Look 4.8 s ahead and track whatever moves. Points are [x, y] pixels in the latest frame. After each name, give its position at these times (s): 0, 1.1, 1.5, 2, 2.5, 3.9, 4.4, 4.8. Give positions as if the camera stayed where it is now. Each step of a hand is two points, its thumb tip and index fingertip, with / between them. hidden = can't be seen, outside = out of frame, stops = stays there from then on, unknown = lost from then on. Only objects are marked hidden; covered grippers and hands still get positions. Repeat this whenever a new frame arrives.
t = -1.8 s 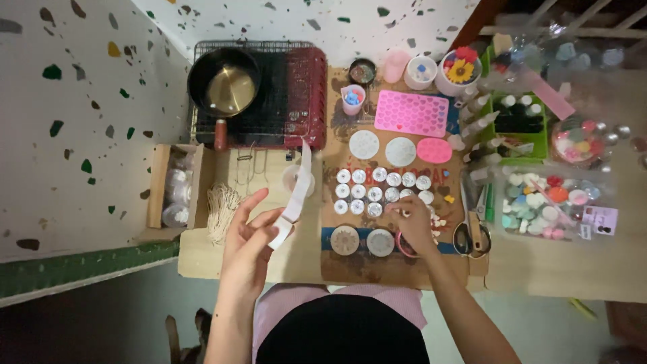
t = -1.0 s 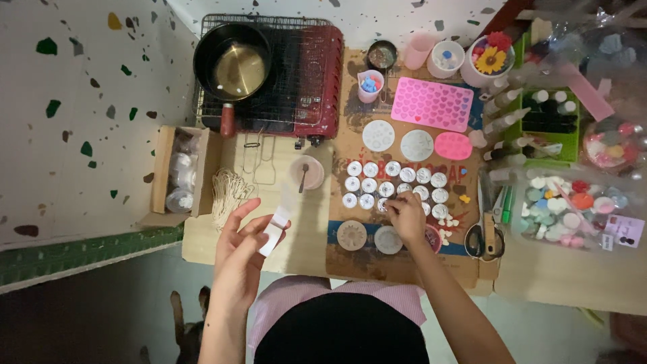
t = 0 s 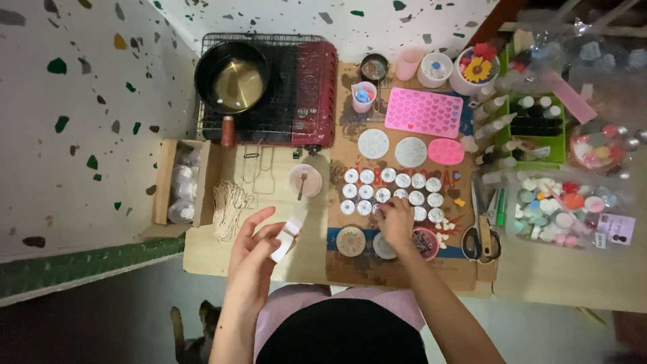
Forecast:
white roll of glue dots with trailing backing strip: [282, 246] [350, 254] [391, 245] [393, 265] [377, 268] [381, 276] [372, 270] [363, 263]
small metal wick tab: hidden hidden [386, 279] [421, 278] [429, 265] [411, 263] [405, 256] [394, 260]
left hand: [275, 246]/[273, 210] [350, 236]/[355, 219] [387, 229]/[393, 216] [380, 236]/[404, 227] [389, 294]/[396, 229] [396, 294]/[385, 227] [385, 298]/[384, 222] [372, 281]/[370, 217]
right hand: [378, 214]/[379, 207] [426, 247]/[429, 240] [391, 287]/[392, 284] [422, 290]/[424, 283] [439, 272]/[431, 263] [417, 269]/[420, 265] [410, 258]/[405, 257] [425, 285]/[432, 253]

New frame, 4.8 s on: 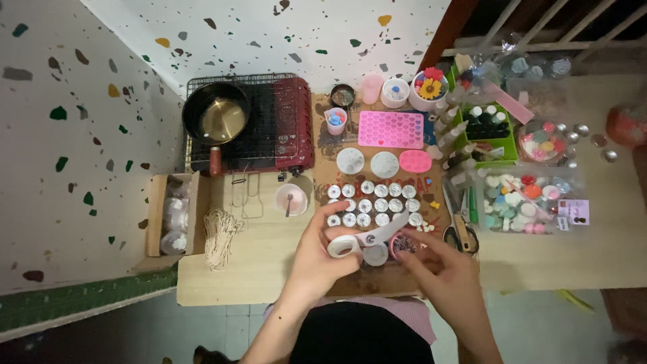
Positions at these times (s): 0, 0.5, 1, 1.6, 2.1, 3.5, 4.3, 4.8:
white roll of glue dots with trailing backing strip: [344, 247] [353, 251] [358, 256] [360, 261] [353, 252] [321, 221] [306, 245] [306, 245]
small metal wick tab: [370, 240] [373, 243] [373, 244] [380, 242] [389, 235] hidden [380, 176] [378, 173]
left hand: [354, 261]/[345, 206] [365, 266]/[357, 214] [373, 274]/[366, 211] [376, 279]/[377, 212] [364, 271]/[363, 210] [343, 221]/[333, 201] [304, 220]/[315, 224] [301, 219]/[313, 224]
right hand: [401, 260]/[404, 233] [385, 251]/[381, 241] [381, 249]/[381, 253] [392, 254]/[394, 256] [400, 244]/[397, 242] [434, 183]/[443, 186] [383, 191]/[381, 190] [384, 189]/[381, 186]

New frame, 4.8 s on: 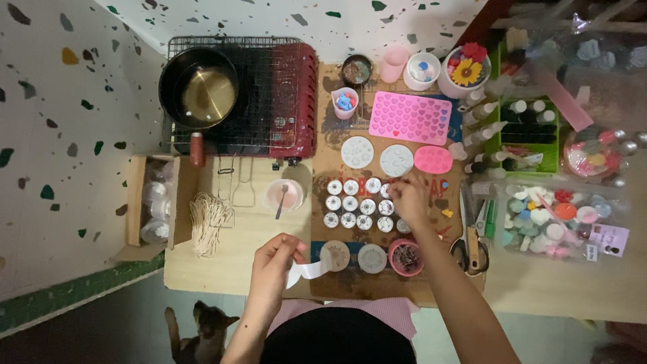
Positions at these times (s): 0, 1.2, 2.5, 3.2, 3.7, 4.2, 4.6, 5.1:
white roll of glue dots with trailing backing strip: [293, 274] [286, 277] [274, 256] [366, 296] [366, 291] [360, 298] [359, 308] [332, 313]
small metal wick tab: [389, 190] [376, 184] [391, 209] stops
small metal wick tab: hidden hidden hidden [382, 294] [377, 288] [396, 302] [381, 297] [391, 294]
left hand: [291, 243]/[305, 249] [283, 246]/[296, 251] [269, 239]/[274, 231] [372, 279]/[375, 272] [375, 287]/[374, 276] [336, 264]/[374, 264] [337, 282]/[378, 275] [342, 350]/[346, 285]
right hand: [393, 192]/[390, 188] [382, 191]/[383, 174] [417, 255]/[420, 246] [391, 304]/[392, 299] [385, 295]/[380, 284] [398, 317]/[397, 310] [391, 309]/[386, 296] [400, 305]/[396, 292]

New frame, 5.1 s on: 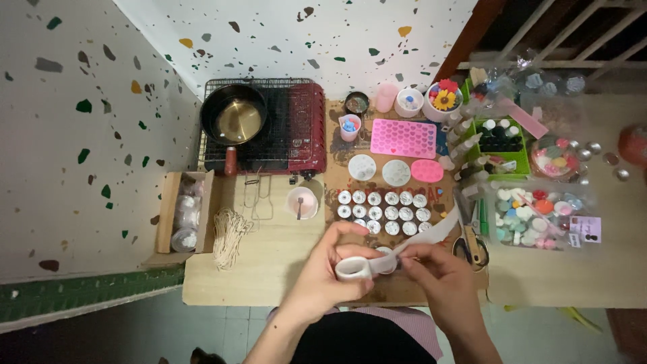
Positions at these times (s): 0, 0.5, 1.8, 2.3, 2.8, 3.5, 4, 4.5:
white roll of glue dots with trailing backing strip: [353, 270] [354, 266] [354, 268] [353, 265] [363, 269] [358, 273] [320, 245] [292, 230]
small metal wick tab: [399, 258] [376, 242] [382, 242] [383, 244] [399, 243] [409, 269] [400, 213] [398, 196]
left hand: [365, 287]/[363, 235] [366, 284]/[359, 225] [369, 283]/[354, 227] [369, 278]/[358, 228] [381, 281]/[366, 233] [371, 293]/[377, 226] [334, 259]/[326, 210] [296, 226]/[290, 209]
right hand: [407, 265]/[403, 256] [391, 259]/[389, 253] [384, 264]/[386, 256] [388, 258]/[386, 251] [388, 259]/[390, 248] [397, 273]/[391, 273] [453, 220]/[445, 210] [395, 215]/[395, 212]

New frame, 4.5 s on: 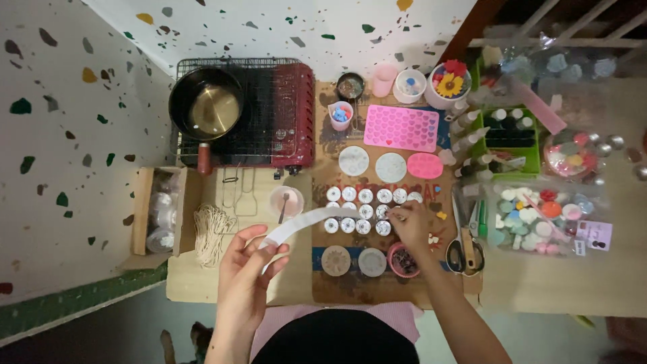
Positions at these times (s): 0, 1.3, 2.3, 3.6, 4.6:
white roll of glue dots with trailing backing strip: [265, 253] [274, 247] [311, 281] [377, 274] [354, 302]
small metal wick tab: [386, 213] [380, 207] [385, 232] stops
left hand: [269, 249]/[264, 227] [275, 246]/[270, 228] [301, 260]/[317, 253] [375, 269]/[381, 265] [354, 326]/[360, 268]
right hand: [389, 216]/[389, 212] [382, 213]/[382, 211] [405, 262]/[406, 256] [392, 302]/[392, 296] [401, 296]/[399, 289]

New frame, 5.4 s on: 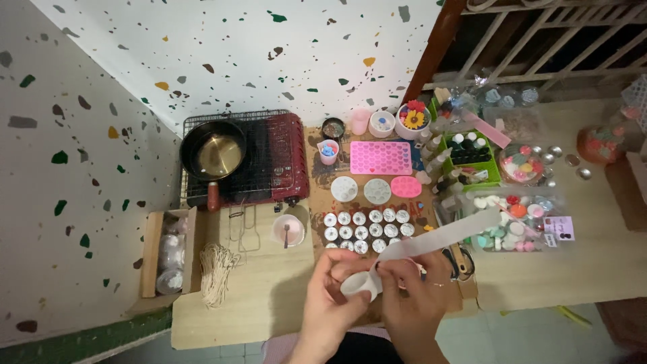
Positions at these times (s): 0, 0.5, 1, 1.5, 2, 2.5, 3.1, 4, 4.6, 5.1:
white roll of glue dots with trailing backing strip: [359, 286] [365, 288] [360, 292] [361, 289] [362, 299] [359, 307] [346, 292] [326, 275] [318, 267] [315, 268]
small metal wick tab: [377, 265] [381, 261] [384, 268] [383, 270] [380, 284] [389, 295] [389, 267] [388, 242] [378, 242] [375, 243]
left hand: [366, 301]/[354, 260] [375, 306]/[358, 248] [369, 310]/[361, 236] [366, 302]/[355, 243] [372, 315]/[364, 245] [364, 323]/[369, 250] [356, 307]/[351, 247] [331, 259]/[333, 265] [322, 251]/[324, 253] [317, 252]/[320, 255]
right hand: [381, 271]/[384, 266] [386, 267]/[388, 261] [387, 266]/[388, 273] [393, 281]/[390, 273] [388, 288]/[387, 287] [393, 295]/[390, 297] [431, 281]/[412, 272] [391, 244]/[391, 245] [381, 244]/[381, 240] [379, 244]/[377, 241]

